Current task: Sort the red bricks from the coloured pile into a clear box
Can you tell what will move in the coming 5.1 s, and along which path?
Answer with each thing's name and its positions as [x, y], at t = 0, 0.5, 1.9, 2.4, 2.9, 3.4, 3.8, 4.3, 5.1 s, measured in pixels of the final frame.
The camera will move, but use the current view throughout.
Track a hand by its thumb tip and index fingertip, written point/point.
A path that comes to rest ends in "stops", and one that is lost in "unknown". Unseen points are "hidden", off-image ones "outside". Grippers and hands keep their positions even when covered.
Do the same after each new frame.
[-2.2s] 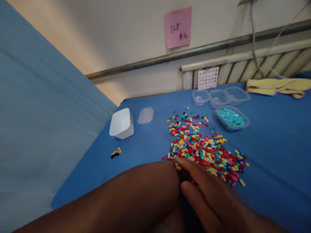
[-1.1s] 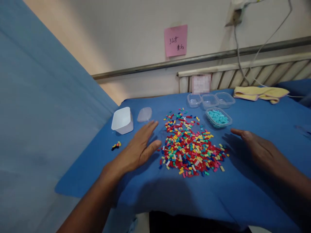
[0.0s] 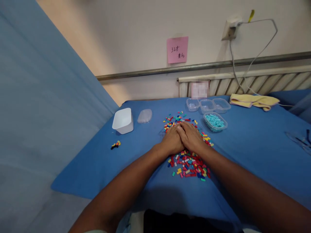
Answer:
pile of mixed coloured bricks: [189, 154] [186, 143] [181, 133] [183, 137] [176, 134] [179, 139] [178, 138] [180, 137] [181, 135]
left hand: [189, 139]/[193, 130] [187, 151]/[187, 132] [199, 174]/[203, 152] [176, 131]/[175, 124] [165, 119]/[171, 118] [162, 117]/[169, 119] stops
right hand: [179, 128]/[177, 126] [180, 144]/[181, 132] [197, 128]/[194, 125] [197, 133]/[195, 128] [188, 151]/[190, 137] [197, 129]/[192, 128] [199, 130]/[194, 126] [216, 119]/[213, 118] [207, 176]/[201, 146]

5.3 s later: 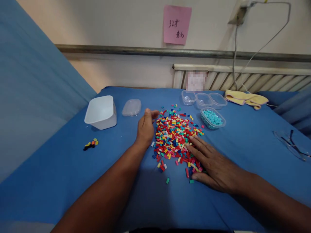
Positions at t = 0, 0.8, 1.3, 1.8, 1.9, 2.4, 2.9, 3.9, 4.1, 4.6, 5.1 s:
pile of mixed coloured bricks: [175, 136] [172, 141] [176, 132] [171, 127] [170, 128] [171, 126] [178, 128] [173, 130] [172, 130] [174, 131] [172, 128]
left hand: [148, 108]/[160, 113] [143, 110]/[158, 113] [140, 108]/[158, 111] [145, 110]/[160, 114] [145, 110]/[161, 114] [149, 109]/[164, 113] [155, 111]/[164, 115] [149, 112]/[160, 115] [147, 111]/[158, 114] [143, 110]/[156, 113] [144, 108]/[156, 112]
right hand: [192, 177]/[186, 146] [161, 128]/[161, 119] [158, 193]/[149, 170] [166, 139]/[159, 134] [173, 142]/[166, 135] [170, 150]/[164, 134] [195, 160]/[194, 133] [181, 120]/[184, 114] [177, 116]/[176, 114] [163, 105]/[166, 112] [197, 112]/[201, 103]

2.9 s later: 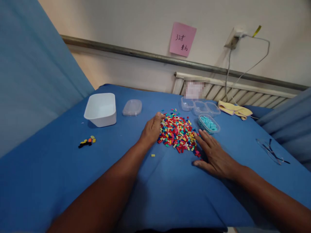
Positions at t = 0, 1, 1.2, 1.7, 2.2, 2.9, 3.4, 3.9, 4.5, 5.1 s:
clear box of turquoise bricks: [208, 124] [208, 124] [208, 124] [208, 124] [205, 123] [222, 123] [226, 113] stops
large empty clear box: [212, 109] [212, 109] [212, 109] [212, 109] [212, 109] [212, 109] [212, 109] [213, 109] [230, 132] [237, 123]
left hand: [160, 113]/[166, 117] [154, 113]/[162, 117] [152, 112]/[160, 116] [149, 110]/[159, 115] [150, 109]/[159, 114] [152, 108]/[158, 113] [152, 108]/[158, 114] [153, 108]/[159, 114] [157, 109]/[160, 114] [165, 160]/[163, 159]
right hand: [193, 162]/[194, 136] [181, 124]/[183, 118] [178, 119]/[176, 117] [166, 107]/[167, 115] [197, 117]/[199, 110] [220, 124]/[230, 118] [224, 111]/[231, 108] [213, 116]/[211, 113] [232, 149]/[226, 138] unknown

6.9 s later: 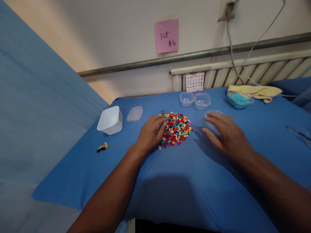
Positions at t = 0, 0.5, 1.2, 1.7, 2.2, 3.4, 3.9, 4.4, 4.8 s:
small red brick: hidden hidden hidden hidden [175, 152] [175, 152] [176, 150] [180, 148] [183, 147]
left hand: [166, 125]/[169, 120] [171, 141]/[174, 138] [175, 137]/[176, 127] [171, 135]/[172, 135] [170, 140]/[173, 137] [167, 140]/[166, 140] [175, 153]/[178, 154] [178, 153]/[182, 153] [181, 150]/[185, 149]
right hand: [203, 132]/[203, 122] [184, 160]/[194, 163] [184, 157]/[194, 161] [185, 157]/[195, 161] [185, 157]/[195, 162] [186, 158]/[196, 162] [187, 157]/[196, 162] [187, 158]/[194, 161] [188, 150]/[189, 149]

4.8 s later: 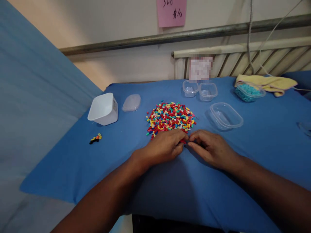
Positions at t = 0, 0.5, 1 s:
left hand: [183, 145]/[186, 144] [186, 146]/[193, 133] [184, 144]/[188, 141]

